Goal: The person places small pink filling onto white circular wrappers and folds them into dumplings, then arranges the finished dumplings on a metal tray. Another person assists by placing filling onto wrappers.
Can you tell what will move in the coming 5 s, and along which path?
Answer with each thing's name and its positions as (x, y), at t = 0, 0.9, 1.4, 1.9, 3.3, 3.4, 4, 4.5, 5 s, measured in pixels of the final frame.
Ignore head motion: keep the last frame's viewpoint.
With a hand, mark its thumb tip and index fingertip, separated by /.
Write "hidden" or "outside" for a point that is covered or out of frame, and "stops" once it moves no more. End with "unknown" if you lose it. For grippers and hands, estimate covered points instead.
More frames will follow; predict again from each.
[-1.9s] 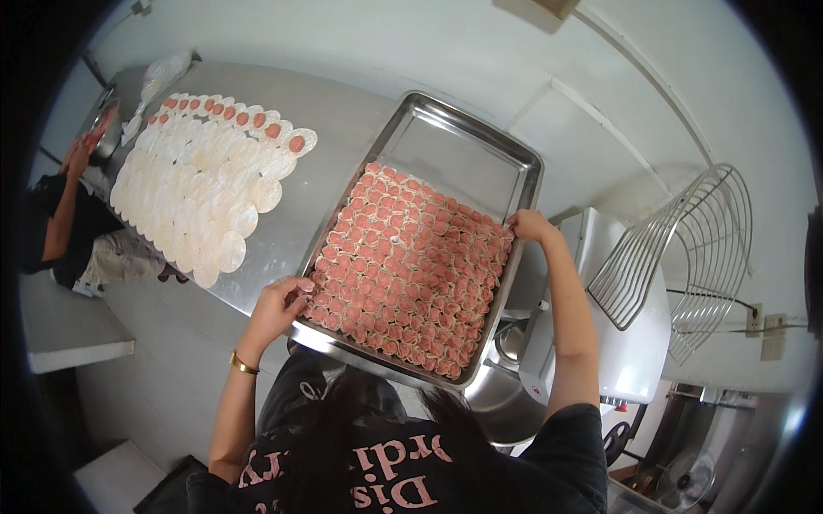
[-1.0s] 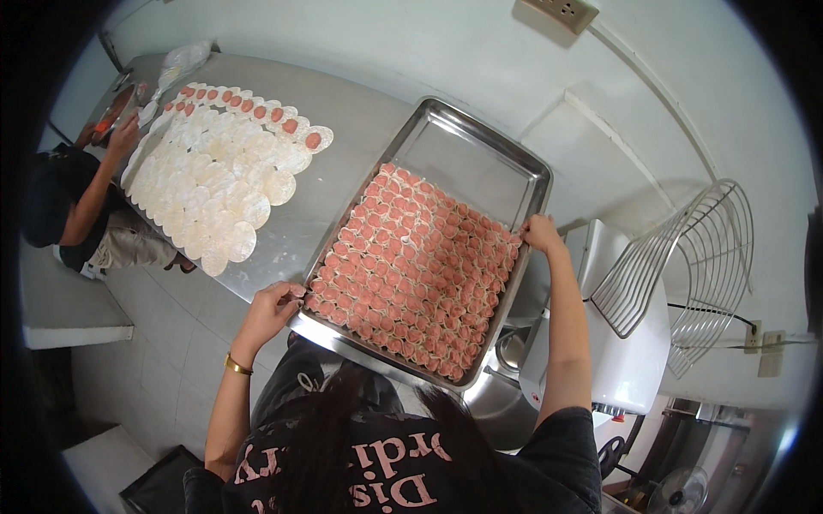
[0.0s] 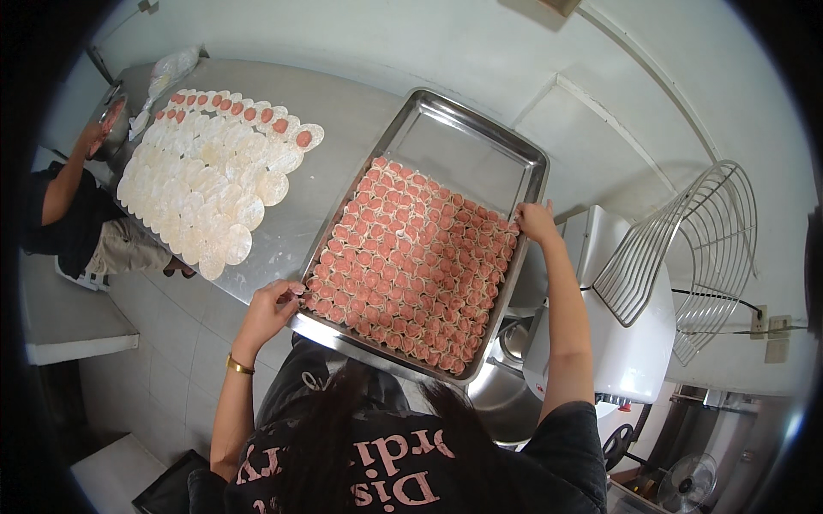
white dumpling wrapper with pink filling: (306, 137) (306, 137) (310, 142) (315, 161) (282, 228) (282, 228) (282, 228) (282, 228) (286, 236)
left hand: (297, 303)/(299, 288) (247, 277)/(249, 266) (178, 250)/(181, 242) (232, 233)/(240, 224) (497, 220)/(493, 214) (496, 221)/(494, 214) (497, 208)/(494, 209) (277, 217)/(273, 214) (278, 249)/(274, 241)
right hand: (518, 216)/(520, 218) (348, 148)/(347, 142) (334, 145)/(336, 141) (347, 171)/(339, 166) (511, 238)/(507, 234) (510, 238)/(506, 237) (509, 233)/(505, 221) (514, 221)/(511, 200) (312, 240)/(313, 235)

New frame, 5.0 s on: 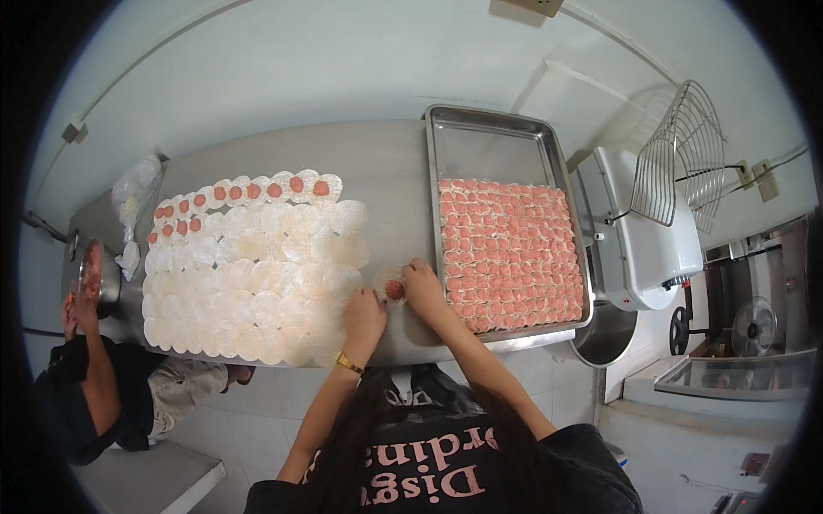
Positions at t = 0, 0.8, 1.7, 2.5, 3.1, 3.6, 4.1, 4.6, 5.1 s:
white dumpling wrapper with pink filling: (392, 287) (394, 298) (391, 308) (387, 305) (392, 299) (393, 313) (398, 318) (400, 314) (401, 309)
left hand: (381, 303)/(372, 298) (381, 298)/(380, 283) (375, 312)/(379, 298) (378, 307)/(377, 302) (386, 310)/(383, 296) (394, 318)/(388, 309) (400, 322)/(390, 314) (402, 317)/(392, 310) (401, 315)/(392, 306)
right hand: (408, 279)/(406, 275) (407, 298)/(411, 291) (408, 314)/(405, 299) (403, 308)/(400, 299) (411, 307)/(409, 285) (410, 314)/(399, 292) (411, 311)/(405, 302) (412, 311)/(406, 301) (413, 306)/(407, 295)

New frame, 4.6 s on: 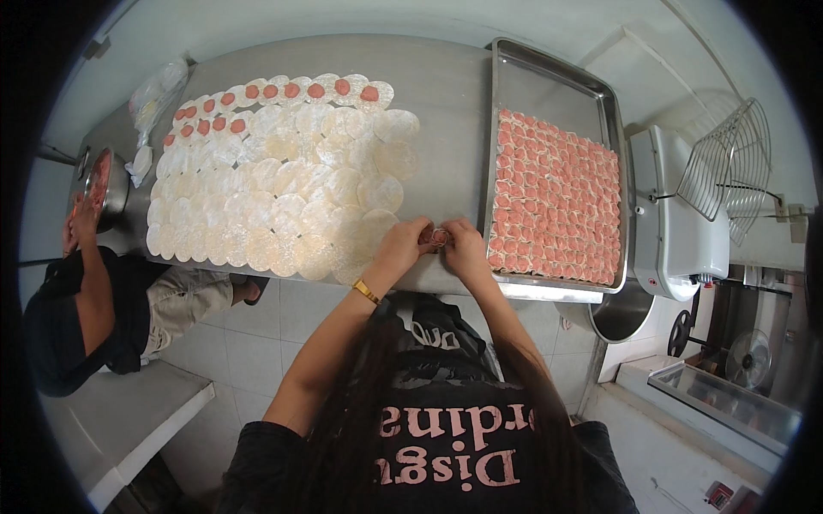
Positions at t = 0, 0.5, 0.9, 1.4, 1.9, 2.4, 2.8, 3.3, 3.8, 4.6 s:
white dumpling wrapper with pink filling: (438, 238) (441, 231) (428, 232) (522, 96) (502, 106) stops
white dumpling wrapper with pink filling: (373, 94) (373, 94) (373, 94) (373, 94) (373, 94) (373, 94) (373, 94) (385, 89) (407, 188) (423, 241)
left hand: (437, 242)/(427, 233) (436, 240)/(427, 229) (425, 241)/(421, 227) (371, 260)/(365, 247) (376, 266)/(370, 254) (368, 267)/(363, 256) (344, 154)/(343, 150) (305, 242)/(306, 236) (392, 207)/(400, 190) (412, 245)/(419, 234)
right hand: (448, 238)/(443, 226) (450, 233)/(446, 220) (439, 236)/(434, 223) (518, 105)/(516, 93) (502, 111)/(494, 103) (512, 112)/(506, 105) (462, 104)/(462, 97) (412, 91)/(411, 91) (444, 191)/(439, 184) (436, 255)/(439, 241)

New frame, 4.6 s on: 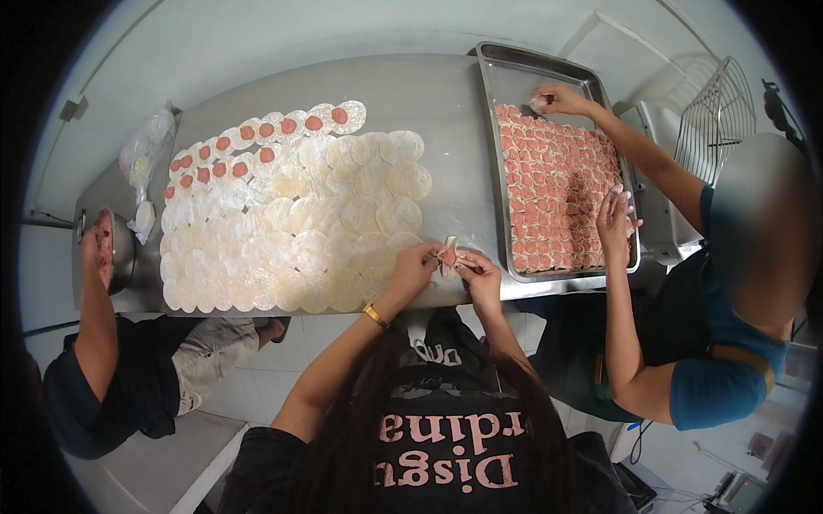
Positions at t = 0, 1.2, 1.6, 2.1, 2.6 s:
white dumpling wrapper with pink filling: (449, 257) (460, 268) (466, 271) stops
left hand: (436, 261)/(440, 249) (456, 278)/(453, 261) (466, 283)/(458, 267) (470, 278)/(456, 262) (464, 275)/(456, 261)
right hand: (459, 266)/(459, 252) (469, 274)/(470, 254) (478, 273)/(473, 258) stops

